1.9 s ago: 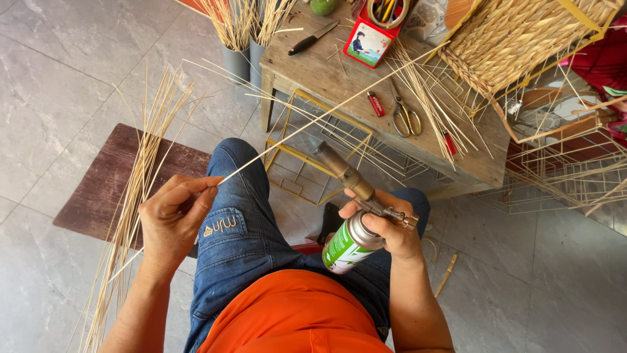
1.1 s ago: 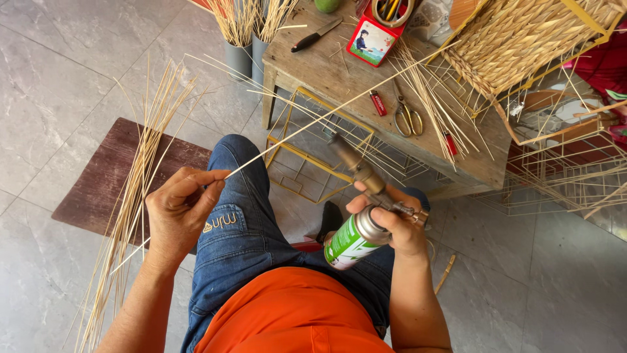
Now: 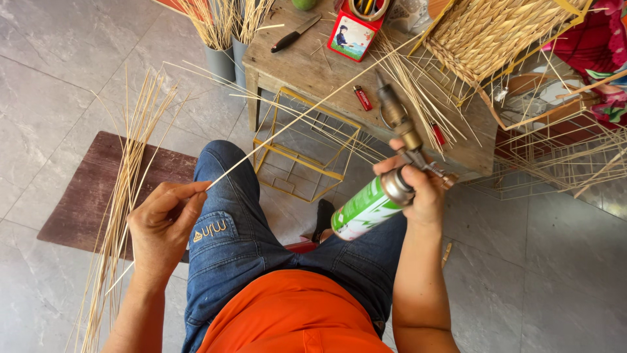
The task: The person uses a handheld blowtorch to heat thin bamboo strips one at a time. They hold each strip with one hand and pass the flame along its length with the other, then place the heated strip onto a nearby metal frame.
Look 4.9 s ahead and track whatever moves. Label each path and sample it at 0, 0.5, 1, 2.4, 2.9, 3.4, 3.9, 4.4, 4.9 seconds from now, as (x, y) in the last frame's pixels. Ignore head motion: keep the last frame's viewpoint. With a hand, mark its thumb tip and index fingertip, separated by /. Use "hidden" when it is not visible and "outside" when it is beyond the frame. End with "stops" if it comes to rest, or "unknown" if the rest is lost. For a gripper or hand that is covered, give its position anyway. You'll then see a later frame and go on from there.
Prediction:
blowtorch with green gas canister: (392, 188) (342, 229) (365, 200) (353, 226) (356, 226) (351, 204) (366, 197) (346, 227) (365, 205)
thin bamboo strip: (257, 149) (284, 131) (297, 136) (289, 139) (300, 136) (356, 158) (296, 140) (293, 130) (322, 136)
left hand: (204, 195)/(205, 184) (232, 175)/(234, 165) (253, 177)/(254, 167) (249, 180)/(246, 172) (259, 179)/(258, 171) (287, 198)/(290, 188) (250, 185)/(248, 179) (255, 170)/(254, 163) (272, 181)/(273, 172)
right hand: (408, 169)/(396, 142) (350, 215)/(332, 191) (381, 186)/(369, 150) (365, 213)/(347, 185) (372, 214)/(355, 184) (368, 190)/(355, 152) (385, 182)/(371, 145) (354, 217)/(337, 188) (385, 190)/(373, 153)

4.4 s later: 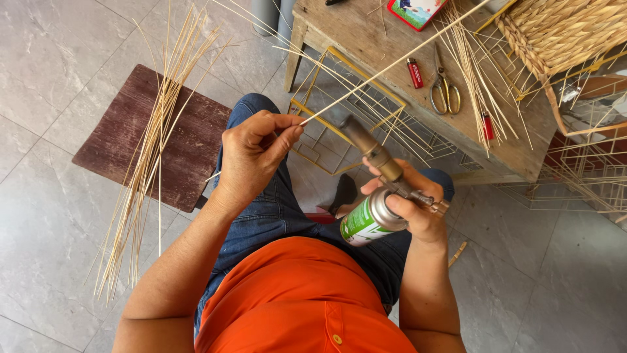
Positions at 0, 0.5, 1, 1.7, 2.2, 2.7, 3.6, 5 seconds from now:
blowtorch with green gas canister: (382, 207) (409, 187) (407, 163) (381, 206) (413, 185) (384, 168) (384, 204) (438, 177)
thin bamboo strip: (349, 93) (379, 104) (389, 119) (333, 93) (343, 95) (398, 115) (360, 84) (355, 85)
left hand: (300, 130)/(300, 123) (315, 145)/(318, 135) (307, 150)/(312, 139) (295, 124)/(294, 117) (297, 128)/(296, 123) (326, 148)/(329, 138) (297, 118)/(299, 114) (287, 125)/(291, 118)
right hand: (394, 198)/(380, 164) (436, 175)/(430, 133) (431, 146)/(427, 105) (393, 192)/(380, 161) (436, 171)/(428, 135) (404, 153)/(398, 114) (397, 192)/(385, 157) (469, 162)/(468, 129)

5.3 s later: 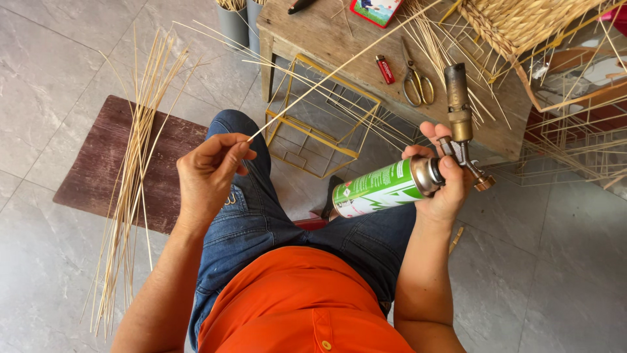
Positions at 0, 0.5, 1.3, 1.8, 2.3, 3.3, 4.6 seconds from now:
blowtorch with green gas canister: (417, 175) (389, 143) (366, 106) (347, 113) (365, 136) (377, 162) (376, 167)
thin bamboo strip: (308, 92) (300, 139) (238, 83) (304, 73) (295, 74) hidden hidden
left hand: (244, 145)/(247, 138) (223, 168)/(226, 162) (246, 74)/(241, 76) (317, 70)/(322, 73) (306, 68)/(305, 79) (159, 158)/(152, 157) (136, 159)/(135, 154)
right hand: (447, 160)/(442, 126) (413, 123)/(409, 83) (380, 84)/(373, 68) (358, 89)/(352, 73) (380, 118)/(375, 100) (394, 140)/(389, 119) (394, 147)/(390, 126)

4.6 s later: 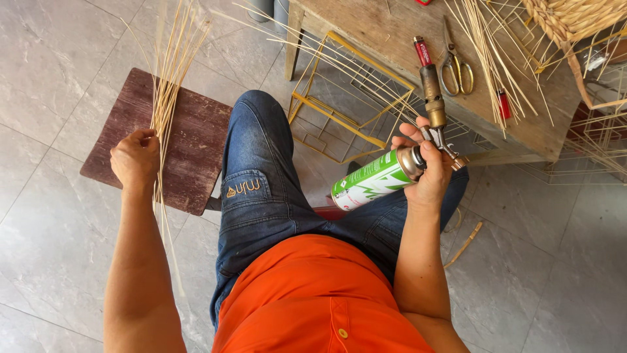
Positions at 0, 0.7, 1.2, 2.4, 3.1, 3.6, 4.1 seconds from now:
blowtorch with green gas canister: (404, 163) (402, 164) (399, 166) (439, 163) (401, 187) (413, 179) (377, 172)
thin bamboo strip: (155, 137) (142, 127) (147, 131) (297, 111) (298, 106) (323, 106) (340, 143)
left hand: (152, 138)/(151, 133) (138, 139)/(139, 135) (146, 134)/(150, 134) (252, 152)/(251, 145) (254, 148)/(253, 142) (274, 148)/(274, 142) (305, 163)/(307, 152)
right hand: (426, 144)/(423, 120) (424, 144)/(421, 121) (419, 147)/(416, 122) (464, 146)/(463, 112) (416, 172)/(406, 140) (437, 162)/(432, 122) (390, 158)/(382, 119)

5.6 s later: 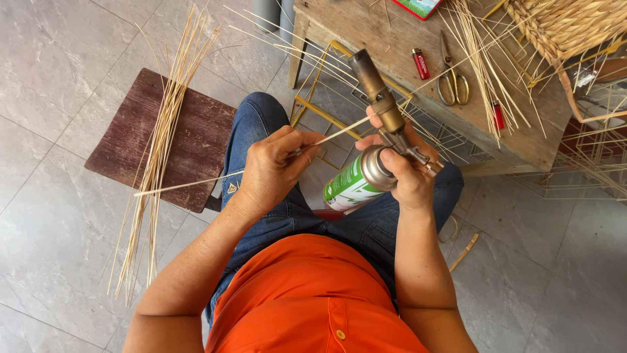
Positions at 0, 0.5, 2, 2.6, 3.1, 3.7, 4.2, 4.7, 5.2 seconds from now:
blowtorch with green gas canister: (372, 168) (386, 169) (393, 169) (394, 152) (376, 196) (398, 165) (390, 144) (386, 169) (379, 186)
thin bamboo strip: (338, 133) (307, 110) (324, 109) (334, 135) (305, 95) (322, 102) (344, 122) (319, 100) (318, 94)
left hand: (317, 151)/(319, 138) (283, 138)/(285, 130) (297, 137)/(299, 129) (290, 159)/(295, 149) (275, 122)/(277, 114) (289, 130)/(293, 120) (299, 151)/(302, 138) (283, 132)/(286, 123) (288, 121)/(290, 114)
right hand: (389, 155)/(381, 115) (402, 156)/(394, 116) (413, 154)/(405, 115) (415, 136)/(407, 97) (387, 183)/(372, 146) (420, 146)/(414, 103) (410, 123)/(403, 81) (405, 153)/(392, 116) (392, 171)/(379, 140)

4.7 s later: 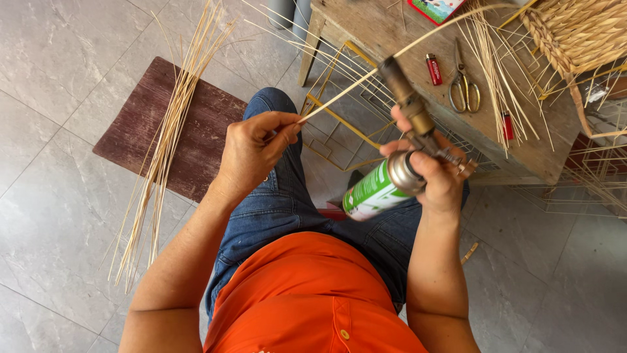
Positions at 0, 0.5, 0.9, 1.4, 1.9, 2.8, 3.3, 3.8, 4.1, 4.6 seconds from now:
blowtorch with green gas canister: (398, 172) (388, 188) (386, 194) (384, 153) (395, 166) (398, 190) (409, 177) (413, 169) (415, 164) (371, 192)
thin bamboo strip: (335, 98) (335, 92) (334, 94) (362, 119) (336, 99) (338, 98) (337, 96) (336, 97) (333, 92) (322, 83)
left hand: (297, 128)/(300, 119) (303, 117)/(305, 110) (304, 121)/(306, 114) (329, 144)/(331, 132) (306, 124)/(308, 117) (305, 121)/(307, 113) (302, 122)/(304, 113) (299, 124)/(301, 114) (299, 123)/(299, 119) (290, 114)/(293, 113)
right hand: (418, 157)/(407, 119) (403, 174)/(392, 142) (403, 178)/(391, 142) (402, 136)/(394, 100) (413, 148)/(405, 110) (410, 173)/(400, 144) (425, 156)/(418, 130) (429, 146)/(420, 124) (437, 145)/(429, 118) (382, 179)/(366, 151)

